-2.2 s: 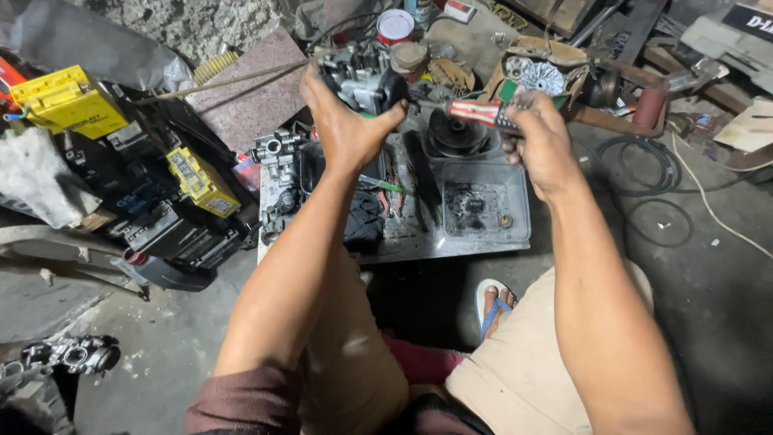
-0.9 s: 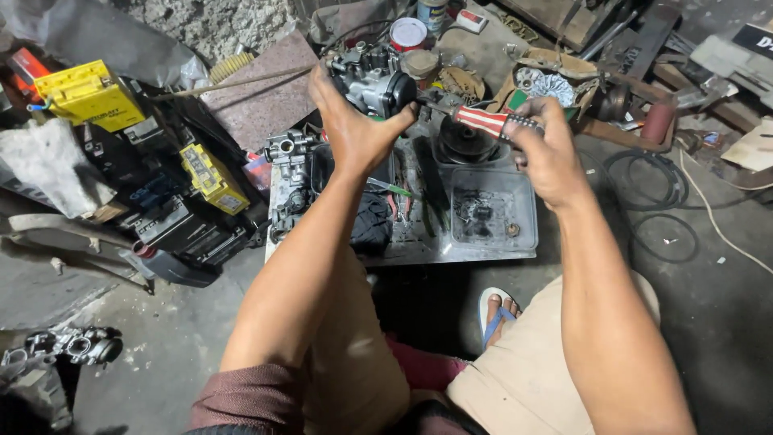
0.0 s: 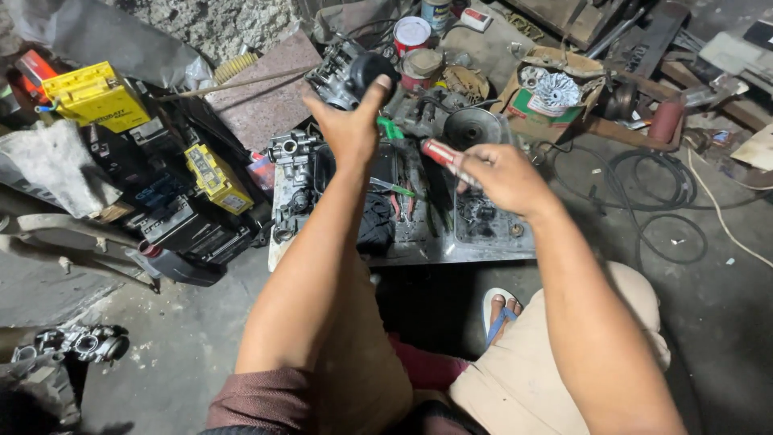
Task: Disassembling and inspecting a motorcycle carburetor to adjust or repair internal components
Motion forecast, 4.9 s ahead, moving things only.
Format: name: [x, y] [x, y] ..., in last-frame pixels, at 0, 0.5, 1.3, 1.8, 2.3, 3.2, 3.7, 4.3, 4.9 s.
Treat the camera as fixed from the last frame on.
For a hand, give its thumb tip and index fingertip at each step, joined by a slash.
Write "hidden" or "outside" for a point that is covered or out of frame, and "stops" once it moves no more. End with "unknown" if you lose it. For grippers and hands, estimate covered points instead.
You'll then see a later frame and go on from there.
carburetor with black cap: [351, 75] [364, 95] [330, 107] [334, 116] [351, 126] [334, 131] [337, 135] [327, 135] [335, 133]
red and white striped screwdriver: [443, 156] [436, 189] [422, 203] [410, 216] stops
green-handled wire brush: [391, 186] [391, 186] [391, 186] [391, 186] [391, 186] [391, 186] [403, 190] [406, 152] [398, 120]
left hand: [383, 83]/[306, 85] [331, 76]/[372, 88] [285, 91]/[343, 96] [299, 93]/[336, 85] [368, 144]/[329, 116] [352, 167]/[331, 123] [343, 167]/[316, 124] [346, 157]/[311, 110] [343, 159]/[317, 115]
right hand: [465, 163]/[455, 171] [431, 209]/[450, 207] [429, 216]/[431, 208] [365, 168]/[368, 89] [366, 155]/[363, 133] [370, 123]/[375, 113] [408, 200]/[397, 176] [408, 153]/[424, 155] [401, 115]/[423, 138]

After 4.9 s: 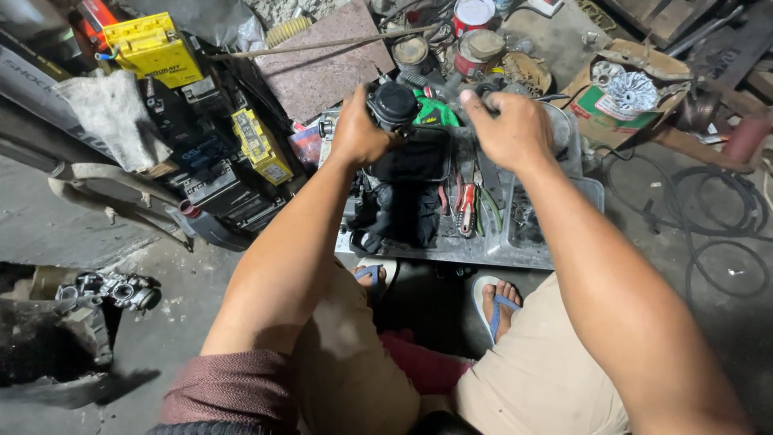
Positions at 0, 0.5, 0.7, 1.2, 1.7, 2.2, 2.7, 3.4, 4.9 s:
carburetor with black cap: [391, 110] [399, 110] [400, 108] [386, 102] [393, 99] [397, 100] [399, 93] [416, 100] [408, 101]
green-handled wire brush: [465, 103] [454, 114] [459, 100] [441, 100] [442, 104] [447, 105] [458, 97] [477, 90] [459, 98]
left hand: [396, 139]/[375, 90] [395, 139]/[380, 92] [397, 142]/[370, 95] [376, 138]/[355, 110] [401, 134]/[375, 116] [412, 137]/[380, 115] [411, 128]/[375, 95] [406, 133]/[387, 80] [374, 117]/[379, 55]
right hand: [469, 99]/[487, 125] [457, 111]/[476, 128] [471, 103]/[486, 120] [467, 105]/[486, 116] [464, 114]/[481, 121] [467, 108]/[488, 118] [480, 97]/[497, 113] [489, 82]/[511, 107] [478, 96]/[506, 100]

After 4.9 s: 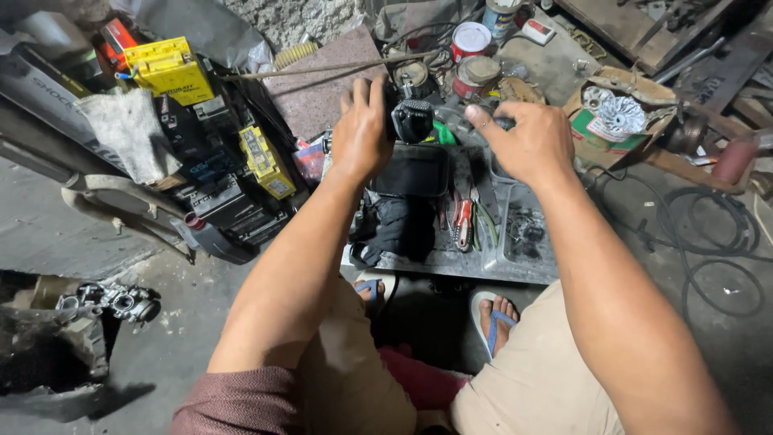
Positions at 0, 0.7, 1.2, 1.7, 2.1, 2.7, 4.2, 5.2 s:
green-handled wire brush: [454, 115] [462, 107] [476, 96] [462, 89] [457, 94] [467, 98] [472, 94] [464, 107]
left hand: [375, 133]/[380, 75] [373, 130]/[384, 70] [401, 132]/[382, 70] [421, 136]/[402, 76] [429, 141]/[406, 83] [430, 140]/[419, 114] [417, 128]/[410, 124] [422, 130]/[422, 133]
right hand: [473, 114]/[500, 119] [481, 109]/[510, 114] [488, 97]/[511, 109] [484, 92]/[498, 109] [478, 95]/[499, 109] [488, 97]/[503, 121] [494, 94]/[521, 94] [478, 106]/[507, 105]

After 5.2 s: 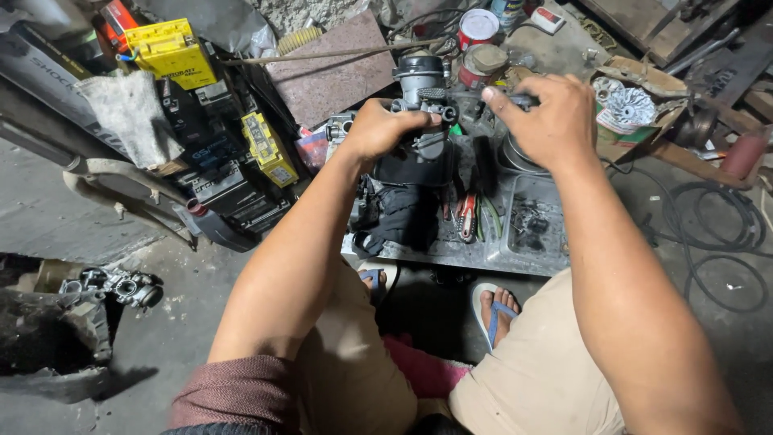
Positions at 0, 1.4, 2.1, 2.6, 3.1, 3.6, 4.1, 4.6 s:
carburetor with black cap: [423, 105] [418, 94] [428, 100] [437, 101] [432, 101] [430, 96] [425, 83] [434, 84]
green-handled wire brush: [473, 97] [492, 75] [488, 85] [491, 88] [485, 87] [495, 82] [489, 79] [489, 72]
left hand: [430, 120]/[429, 123] [412, 94]/[416, 103] [417, 97]/[429, 103] [424, 107]/[420, 86] [411, 86]/[423, 84] [400, 79]/[419, 87] [428, 104]/[410, 83] [410, 82]/[433, 85]
right hand: [489, 96]/[518, 95] [511, 81]/[536, 83] [504, 87]/[531, 92] [513, 87]/[536, 92] [506, 90]/[533, 89] [513, 86]/[539, 88] [504, 87]/[521, 98] [505, 84]/[523, 92]

